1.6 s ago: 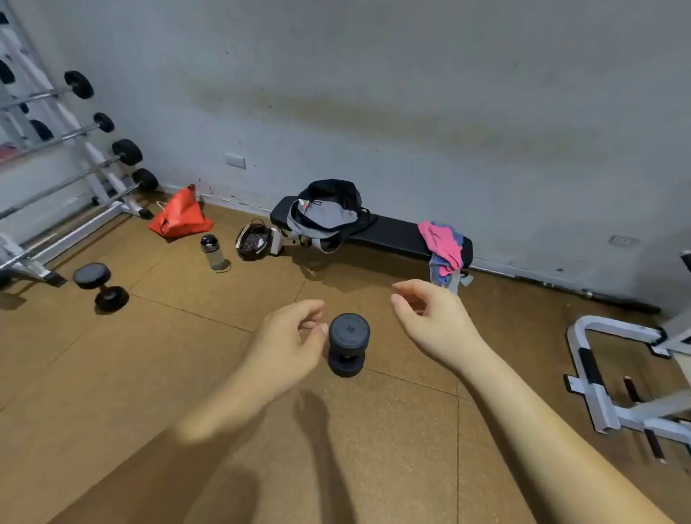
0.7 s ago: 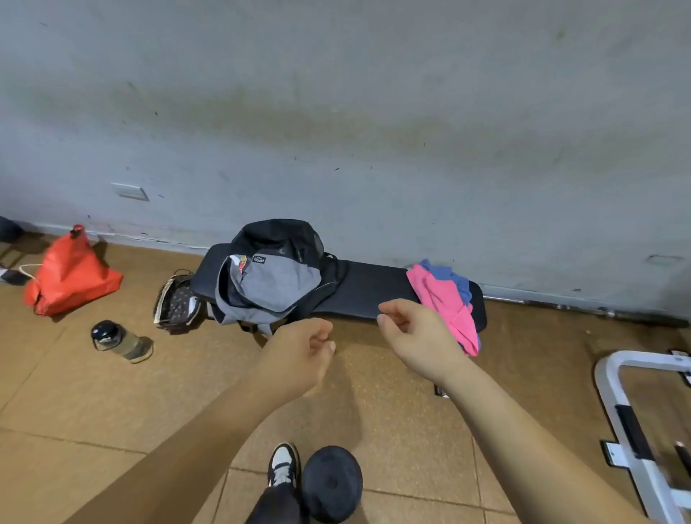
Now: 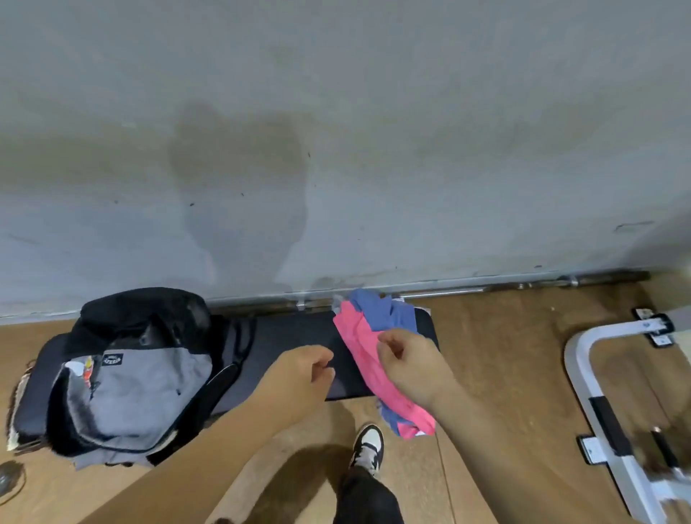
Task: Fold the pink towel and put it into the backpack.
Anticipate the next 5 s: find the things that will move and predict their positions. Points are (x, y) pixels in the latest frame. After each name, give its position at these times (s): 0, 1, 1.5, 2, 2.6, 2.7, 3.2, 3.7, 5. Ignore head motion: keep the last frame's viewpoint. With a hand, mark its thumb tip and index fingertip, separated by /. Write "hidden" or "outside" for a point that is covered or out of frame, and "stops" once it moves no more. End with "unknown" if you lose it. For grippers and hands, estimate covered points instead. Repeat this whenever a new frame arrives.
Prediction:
pink towel: (373, 365) (376, 381) (290, 391) (264, 421) (271, 395) (271, 394) (260, 383) (260, 389) (259, 391)
left hand: (327, 371)/(328, 366) (345, 340)/(348, 339) (268, 373)/(262, 376) (214, 384)/(223, 388) (264, 364)/(267, 362) (267, 362)/(263, 357) (220, 344)/(225, 341) (242, 362)/(247, 363) (257, 361)/(259, 363)
right hand: (385, 348)/(382, 361) (356, 340)/(361, 344) (334, 342)/(338, 351) (300, 355)/(302, 364) (269, 357)/(268, 361) (269, 357)/(267, 362) (297, 362)/(309, 374) (278, 362)/(293, 372) (258, 365)/(252, 369)

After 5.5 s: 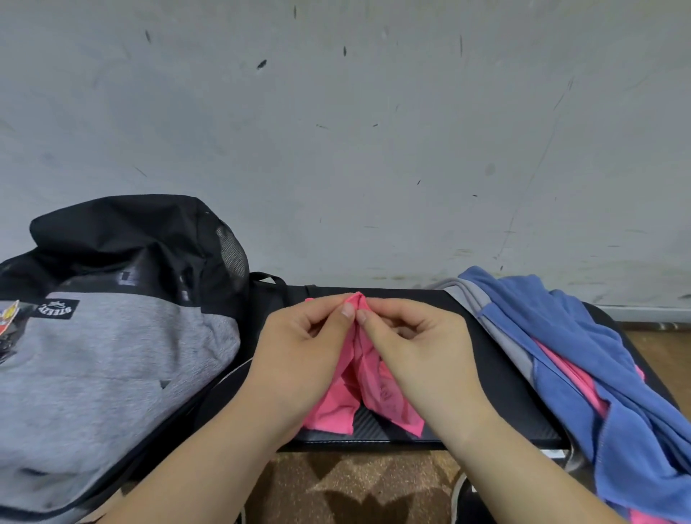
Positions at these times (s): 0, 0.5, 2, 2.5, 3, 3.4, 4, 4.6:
pink towel: (356, 376) (351, 385) (363, 417) (394, 406) (407, 407) (389, 508) (375, 469) (387, 479)
left hand: (346, 309)/(367, 300) (354, 308)/(373, 312) (257, 277)/(272, 291) (245, 286)/(264, 289) (299, 328)/(321, 336) (380, 369)/(405, 368) (372, 361)/(364, 358) (390, 427)/(374, 419)
right hand: (364, 316)/(357, 301) (366, 317)/(351, 310) (480, 380)/(509, 388) (541, 325)/(487, 320) (507, 322)/(511, 335) (382, 393)/(378, 359) (387, 339)/(378, 353) (424, 323)/(414, 341)

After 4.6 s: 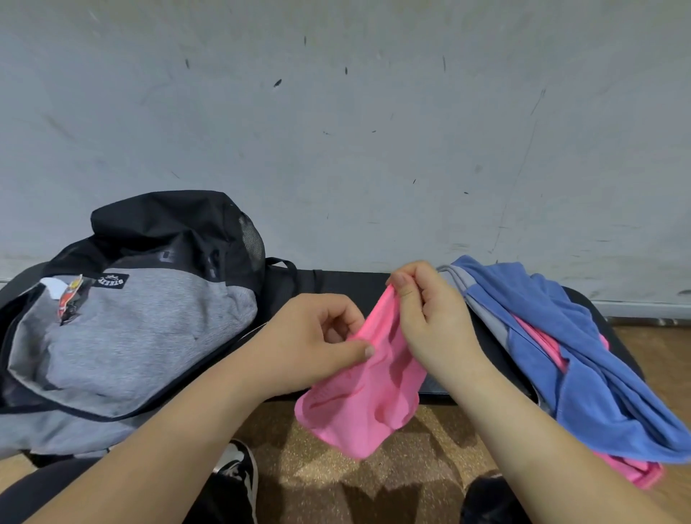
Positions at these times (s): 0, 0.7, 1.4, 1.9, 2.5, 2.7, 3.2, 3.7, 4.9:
pink towel: (367, 387) (384, 361) (394, 360) (397, 359) (402, 398) (386, 358) (387, 363) (389, 366) (366, 341)
left hand: (370, 351)/(358, 343) (342, 348)/(314, 341) (340, 350)/(327, 345) (324, 342)/(333, 338) (313, 354)/(287, 340) (292, 329)/(262, 330) (300, 334)/(301, 342) (326, 335)/(323, 304) (292, 271)/(245, 292)
right hand: (398, 276)/(391, 290) (472, 262)/(466, 278) (478, 268)/(471, 285) (501, 263)/(488, 281) (504, 289)/(497, 308) (471, 284)/(468, 296) (452, 291)/(451, 302) (469, 309)/(459, 307) (482, 278)/(474, 289)

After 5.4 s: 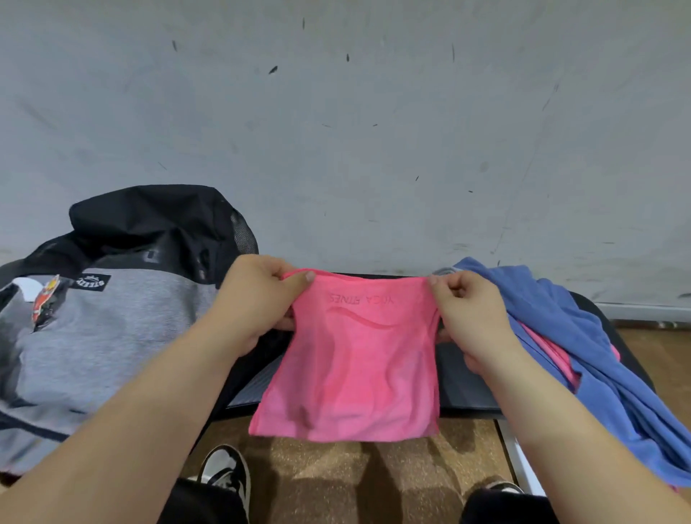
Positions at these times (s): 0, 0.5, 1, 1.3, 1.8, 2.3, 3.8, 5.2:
pink towel: (360, 357) (351, 389) (352, 395) (346, 387) (375, 370) (389, 378) (379, 336) (384, 351)
left hand: (307, 275)/(304, 289) (369, 312)/(382, 301) (369, 310)/(373, 322) (362, 305)/(362, 312) (335, 287)/(338, 291) (346, 304)/(340, 310) (333, 348)/(349, 346) (374, 366)/(363, 362)
right hand: (434, 278)/(435, 297) (373, 297)/(371, 306) (375, 295)/(367, 313) (385, 296)/(373, 302) (412, 327)/(390, 313) (422, 304)/(414, 306) (425, 363)/(418, 355) (400, 373)/(407, 359)

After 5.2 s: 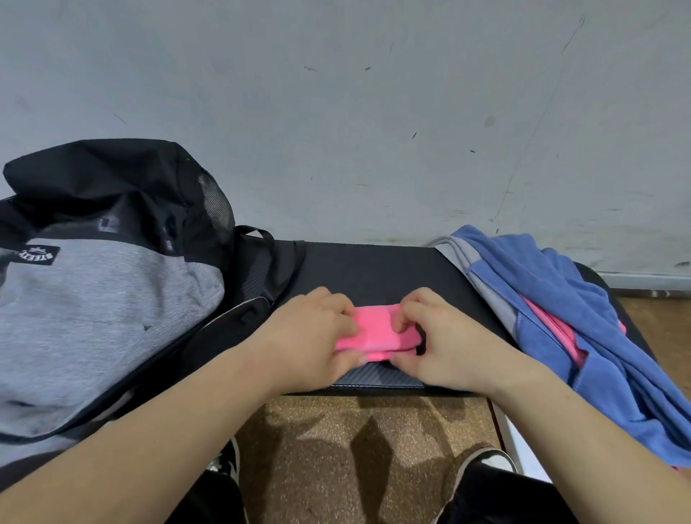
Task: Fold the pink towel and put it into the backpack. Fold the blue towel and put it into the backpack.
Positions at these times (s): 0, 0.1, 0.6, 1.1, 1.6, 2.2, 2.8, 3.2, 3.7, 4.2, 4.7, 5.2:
pink towel: (375, 331) (373, 334) (364, 337) (340, 278) (41, 332) outside (99, 317) (100, 315) (149, 303) (144, 312) stops
black and gray backpack: (108, 292) (108, 292) (108, 292) (108, 292) (108, 292) (77, 307) (102, 298) (106, 301) (68, 300) (33, 302) (19, 318) (19, 318)
left hand: (363, 349)/(351, 342) (361, 338)/(350, 341) (343, 344)/(353, 302) (351, 279)/(350, 267) (29, 330)/(20, 309) outside (75, 317)/(85, 305) (69, 320)/(82, 278) (130, 306)/(140, 292) (58, 308)/(71, 297) (298, 293)/(307, 305) (453, 307)/(462, 303)
right hand: (392, 355)/(401, 339) (386, 338)/(408, 347) (374, 367)/(370, 329) (330, 297)/(352, 287) (89, 379)/(99, 348) (29, 262)/(51, 273) (170, 168)/(169, 149) (146, 238)/(169, 228) (113, 207)/(149, 221) (131, 208)/(129, 207) (311, 268)/(313, 289) (532, 286)/(530, 285)

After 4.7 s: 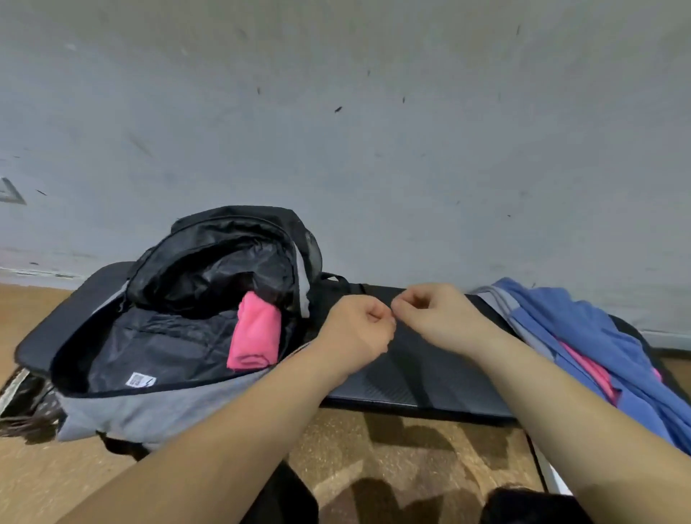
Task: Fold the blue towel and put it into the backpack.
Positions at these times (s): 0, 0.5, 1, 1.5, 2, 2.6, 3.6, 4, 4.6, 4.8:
blue towel: (588, 346) (588, 346) (653, 369) (561, 330) (480, 363) (453, 370) (465, 369) (467, 362) (491, 364) (487, 352)
left hand: (388, 321)/(395, 330) (504, 343)/(510, 341) (498, 331)/(505, 328) (479, 296)/(480, 299) (436, 339)/(445, 322) (428, 344)/(413, 336) (393, 344)/(376, 342) (348, 318)/(347, 327) (433, 312)/(430, 293) (391, 271)/(393, 269)
right hand: (397, 304)/(397, 320) (571, 333)/(569, 332) (613, 304)/(607, 307) (534, 285)/(537, 300) (458, 294)/(459, 301) (428, 326)/(431, 330) (447, 311)/(448, 320) (463, 299)/(464, 310) (449, 320)/(454, 331) (471, 336)/(479, 354)

